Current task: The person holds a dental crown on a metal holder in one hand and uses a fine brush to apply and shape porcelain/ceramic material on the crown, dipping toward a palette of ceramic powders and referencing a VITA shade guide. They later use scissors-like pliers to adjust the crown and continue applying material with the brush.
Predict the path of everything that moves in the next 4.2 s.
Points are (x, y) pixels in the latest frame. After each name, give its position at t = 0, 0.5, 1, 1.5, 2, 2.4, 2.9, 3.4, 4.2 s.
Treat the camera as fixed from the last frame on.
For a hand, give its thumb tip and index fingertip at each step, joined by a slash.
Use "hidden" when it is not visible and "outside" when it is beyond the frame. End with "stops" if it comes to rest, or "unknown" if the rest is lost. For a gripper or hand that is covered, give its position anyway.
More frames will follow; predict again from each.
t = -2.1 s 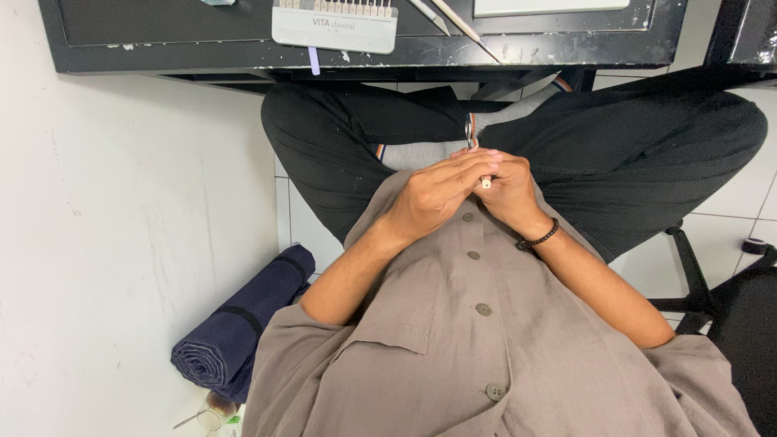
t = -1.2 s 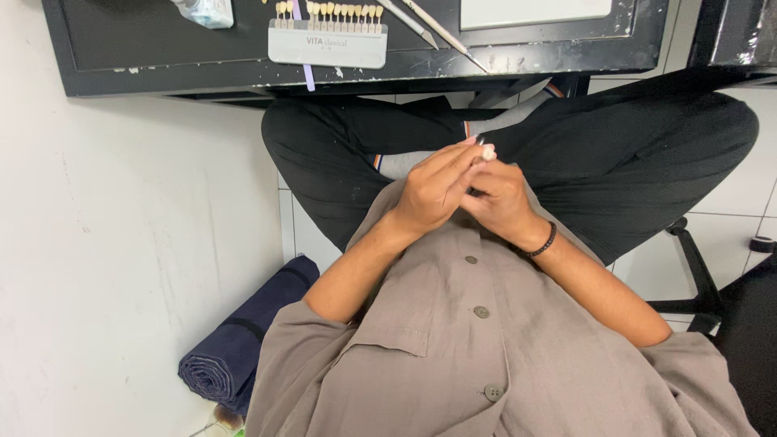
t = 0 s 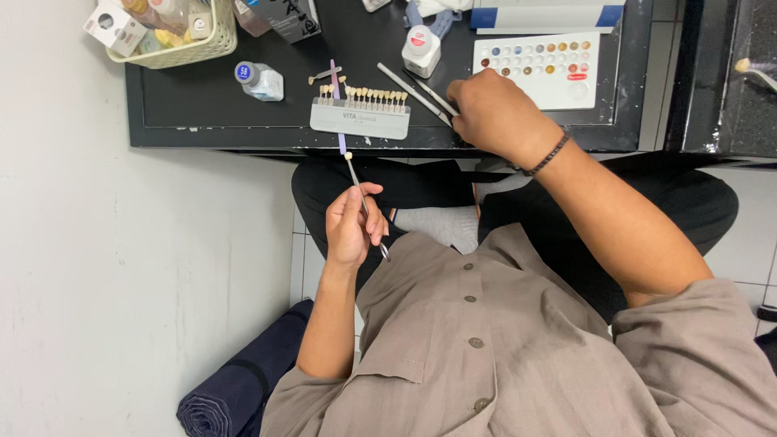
metal forceps holding a dental crown: (364, 204) (367, 206) (365, 215) (366, 215) (366, 214) (407, 188) (476, 162) (460, 163) (460, 164)
fine white-handled brush: (442, 103) (532, 18) (529, 10) (496, 20) (571, 7) (655, 94) (642, 118) (669, 101) (674, 119)
left hand: (351, 188)/(379, 190) (355, 191)/(383, 195) (358, 194)/(380, 197) (360, 193)/(379, 198) (361, 193)/(381, 199) (407, 167)/(431, 174) (478, 143)/(493, 157) (458, 138)/(467, 160) (463, 142)/(473, 161)
right hand: (462, 118)/(461, 106) (516, 50)/(525, 48) outside (484, 13)/(479, 7) (544, 5)/(544, 7) (636, 71)/(636, 73) (600, 94)/(608, 90) (624, 75)/(626, 85) (639, 99)/(633, 110)

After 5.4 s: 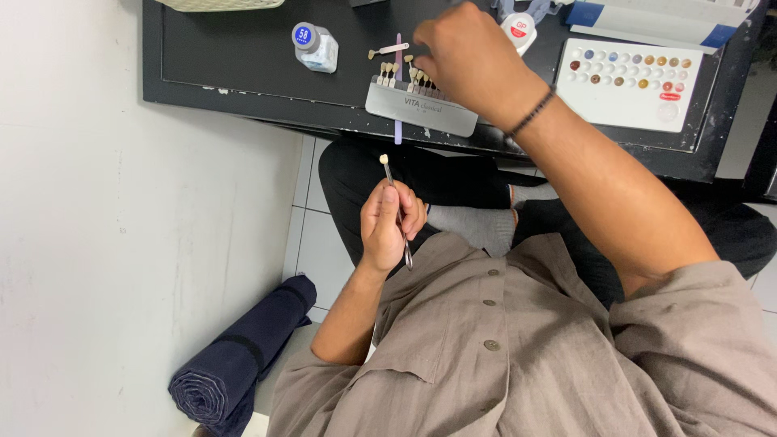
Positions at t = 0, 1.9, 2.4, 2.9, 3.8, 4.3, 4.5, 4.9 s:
metal forceps holding a dental crown: (397, 211) (390, 215) (405, 215) (472, 241) (488, 245) (482, 241) (483, 241) (476, 238)
single tooth shade tab: (410, 68) hidden (396, 14) (545, 196) (545, 225) (531, 236) (530, 239) (519, 250)
left hand: (386, 189)/(407, 206) (379, 194)/(399, 210) (398, 194)/(423, 206) (480, 221)/(502, 225) (520, 250)/(522, 234) (512, 245)/(511, 225) (511, 242)/(513, 224) (506, 237)/(509, 223)
right hand: (419, 65)/(427, 46) (417, 39)/(409, 19) (407, 20)/(410, 20) (549, 183)/(546, 174) (543, 213)/(541, 203) (541, 232)/(539, 230) (538, 238)/(537, 236) (514, 259)/(511, 249)

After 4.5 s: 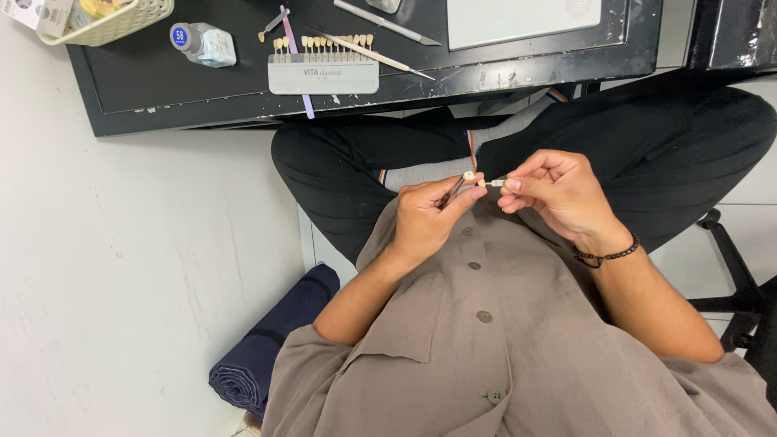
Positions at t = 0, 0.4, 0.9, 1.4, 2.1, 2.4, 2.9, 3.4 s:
metal forceps holding a dental crown: (450, 197) (444, 194) (459, 215) (459, 220) (458, 222) (456, 222) (460, 223) (463, 226)
single tooth shade tab: (498, 183) (486, 197) (496, 180) (492, 183) (492, 180) (490, 181) (481, 180) (482, 181)
left hand: (479, 191)/(478, 171) (474, 187)/(475, 172) (462, 182)/(487, 171) (471, 190)/(480, 167) stops
right hand: (515, 180)/(513, 179) (491, 207)/(487, 198) (503, 188)/(498, 179) (501, 191)/(496, 174) (500, 190)/(497, 173) (498, 193)/(496, 174) (490, 192)/(490, 175) (489, 193)/(489, 176)

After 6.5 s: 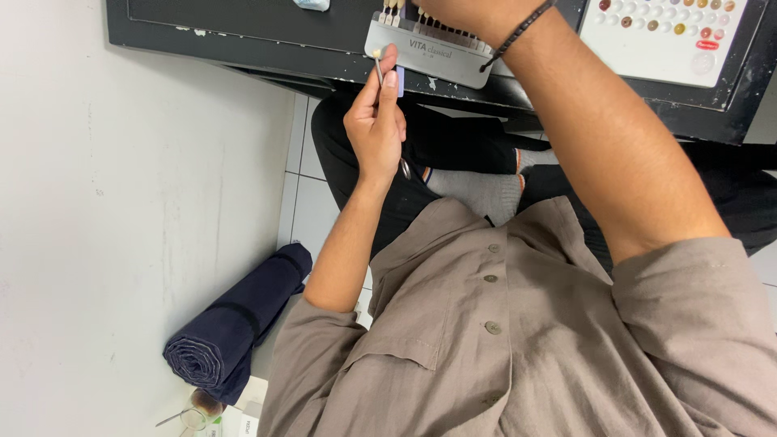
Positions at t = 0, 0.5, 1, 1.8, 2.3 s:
metal forceps holding a dental crown: (390, 112) (388, 112) (423, 149) (493, 91) (501, 109)
fine white-handled brush: hidden hidden (597, 13) (730, 88) (735, 129)
left hand: (387, 79)/(390, 52) (386, 78)/(388, 49) (431, 117)/(439, 93) (506, 51)/(527, 57) (513, 70)/(535, 87)

